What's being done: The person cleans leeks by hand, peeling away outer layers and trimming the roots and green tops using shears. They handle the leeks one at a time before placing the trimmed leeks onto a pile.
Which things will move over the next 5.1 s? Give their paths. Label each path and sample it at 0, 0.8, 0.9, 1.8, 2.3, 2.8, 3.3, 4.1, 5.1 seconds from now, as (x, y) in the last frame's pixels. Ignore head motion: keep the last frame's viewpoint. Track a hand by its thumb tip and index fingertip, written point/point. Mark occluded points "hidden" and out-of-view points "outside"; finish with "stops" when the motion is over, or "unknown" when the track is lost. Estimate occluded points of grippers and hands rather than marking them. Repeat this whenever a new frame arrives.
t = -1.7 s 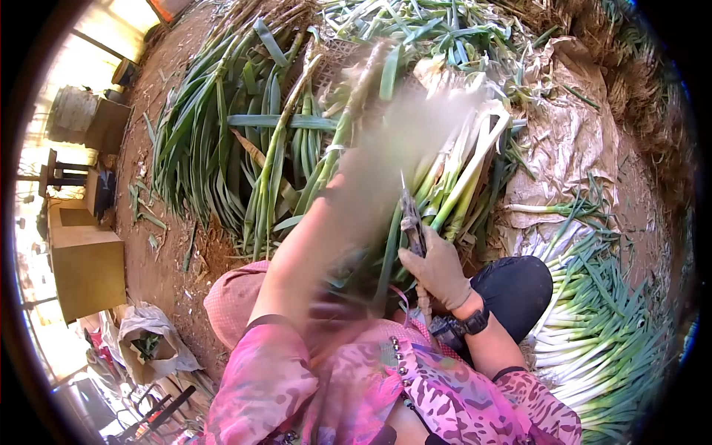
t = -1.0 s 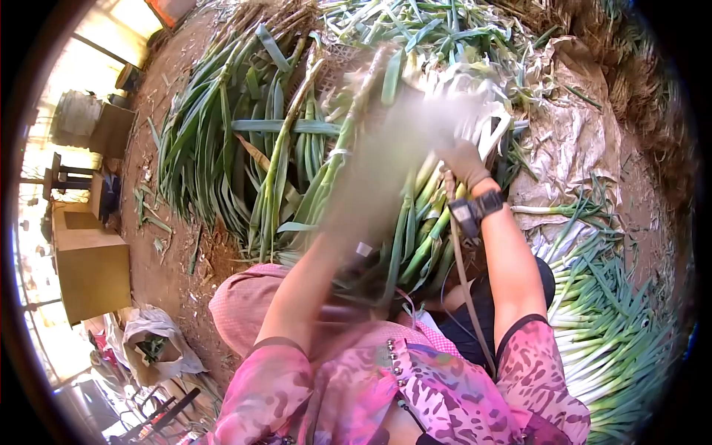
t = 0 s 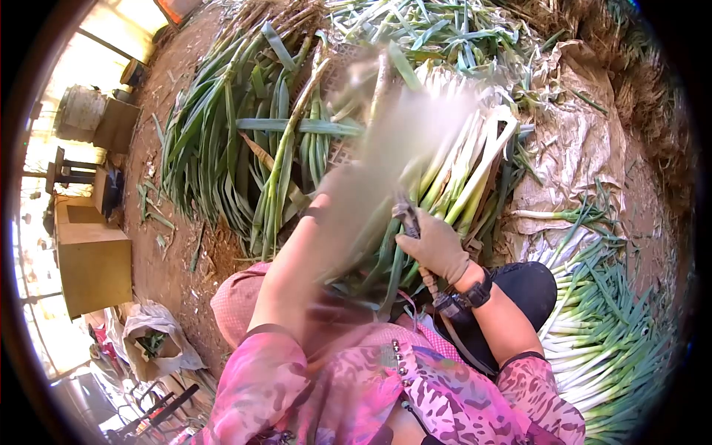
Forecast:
metal air gun with hose: (408, 219) (418, 189) (427, 151) (424, 207) (399, 215) (392, 223) (409, 169) (388, 192) (403, 160)
long leek with green leaves: (360, 154) (377, 178) (379, 176) hidden hidden hidden hidden hidden hidden
long leek with yellowish stalk: (284, 147) (284, 147) (284, 147) (283, 144) (341, 152) (356, 162) (357, 160) (344, 151) hidden
leek with pale green stalk: (316, 140) (316, 140) (316, 140) (316, 140) (316, 140) (316, 140) (316, 140) (316, 140) (308, 110)
left hand: (375, 193)/(362, 176) (388, 198)/(383, 187) (385, 201)/(381, 188) (289, 149)/(278, 138) (372, 154)/(357, 148) (364, 191)/(353, 184) (368, 190)/(358, 181) (351, 175)/(354, 165) (345, 137)/(328, 130)
right hand: (402, 236)/(414, 221) (406, 201)/(421, 197) (414, 160)/(426, 162) (418, 232)/(433, 224) (391, 241)/(402, 227) (380, 236)/(390, 225) (393, 175)/(405, 177) (382, 198)/(396, 193) (397, 175)/(410, 172)

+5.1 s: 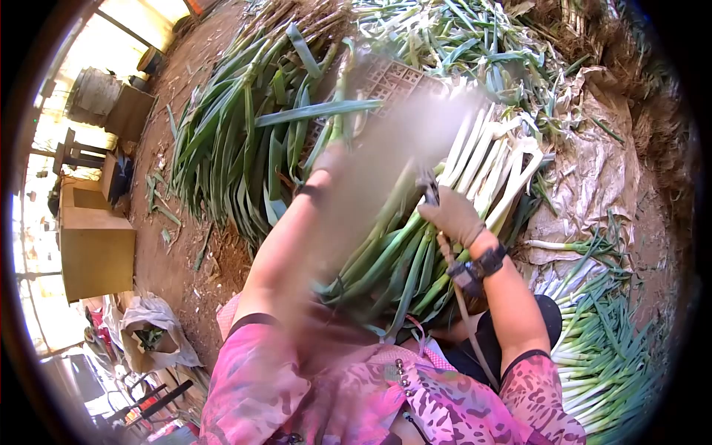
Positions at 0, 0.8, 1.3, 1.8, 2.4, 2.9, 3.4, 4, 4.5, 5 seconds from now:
metal air gun with hose: (429, 191) (410, 234) (403, 234) (394, 227) (404, 174) (413, 162) (487, 204) (547, 208) hidden hidden
leek with pale green stalk: (336, 131) (386, 195) (372, 207) (362, 206) (361, 199) (370, 198) hidden hidden hidden hidden
bunch of leeks with bushy roots: hidden hidden hidden hidden hidden hidden (251, 106) (385, 180) (409, 134) (440, 274)
left hand: (369, 159)/(352, 148) (389, 201)/(374, 175) (380, 209)/(370, 183) (380, 192)/(364, 168) (380, 176)/(366, 170) (379, 186)/(369, 180) (263, 120)/(261, 106) (429, 171)/(404, 157) (421, 163)/(410, 152) (427, 339)/(441, 294)
right hand: (422, 208)/(435, 204) (405, 259)/(419, 248) (395, 257)/(409, 246) (386, 242)/(401, 236) (392, 179)/(406, 179) (399, 160)/(410, 156) (473, 221)/(483, 222) (532, 214)/(549, 218) (522, 199)/(539, 183) (568, 208)/(652, 175)

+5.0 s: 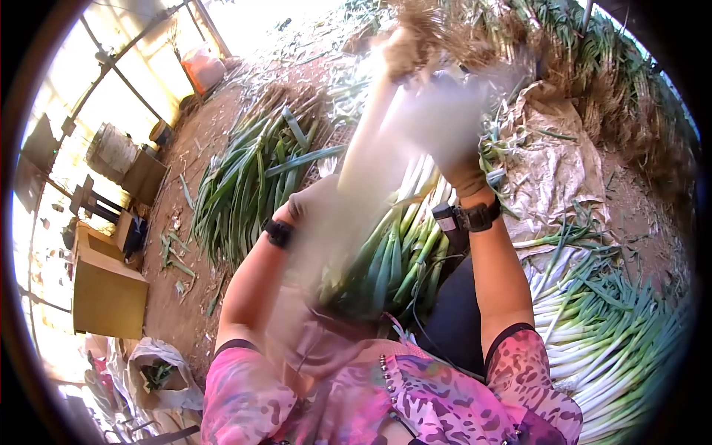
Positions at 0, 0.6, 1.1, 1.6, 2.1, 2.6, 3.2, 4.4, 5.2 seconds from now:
bunch of leeks with bushy roots: (354, 178) (375, 202) (373, 197) (371, 198) (264, 140) (167, 110) (129, 113) (623, 298) (608, 437)
left hand: (363, 223)/(367, 204) (379, 245)/(380, 233) (382, 236)/(387, 222) (378, 239)/(383, 224) (279, 167)/(280, 160) (122, 69)/(132, 75) (92, 75)/(88, 81) (621, 331)/(642, 308) (465, 281)/(470, 262)
right hand: (411, 144)/(438, 105) (582, 121)/(582, 120) (466, 161)/(458, 149) (522, 112)/(513, 97) (577, 205)/(577, 200) (514, 189)/(512, 177) (423, 231)/(424, 226) (637, 333)/(642, 332) unknown

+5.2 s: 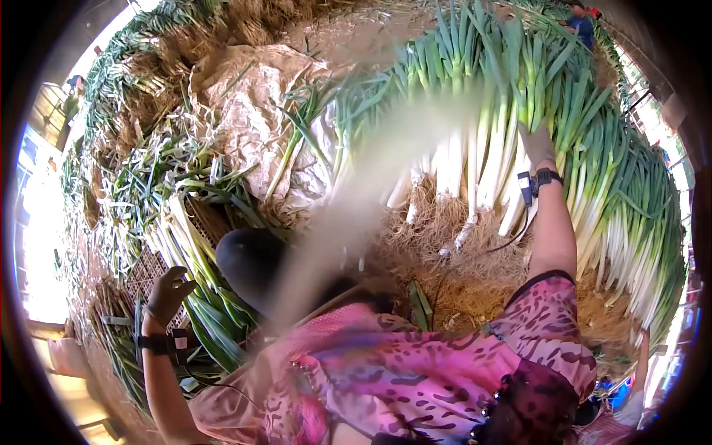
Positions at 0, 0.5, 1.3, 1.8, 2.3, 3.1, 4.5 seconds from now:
bunch of leeks with bushy roots: (527, 139) (499, 118) hidden hidden hidden hidden hidden
bunch of white-stalked leeks: (195, 258) (195, 258) (160, 290) (163, 310) (127, 338) (125, 334) (130, 360)
left hand: (192, 287)/(187, 272) (215, 304)/(211, 294) (186, 294)/(166, 293) (186, 308)/(189, 304) (154, 332)/(157, 328) (144, 326)/(147, 320) (148, 349)/(149, 338)
right hand: (519, 123)/(545, 120) (507, 102)/(523, 100) (164, 273)/(169, 264) (174, 279)/(179, 286) (193, 300)/(191, 289) (158, 293)/(163, 285) (91, 183)/(96, 181)

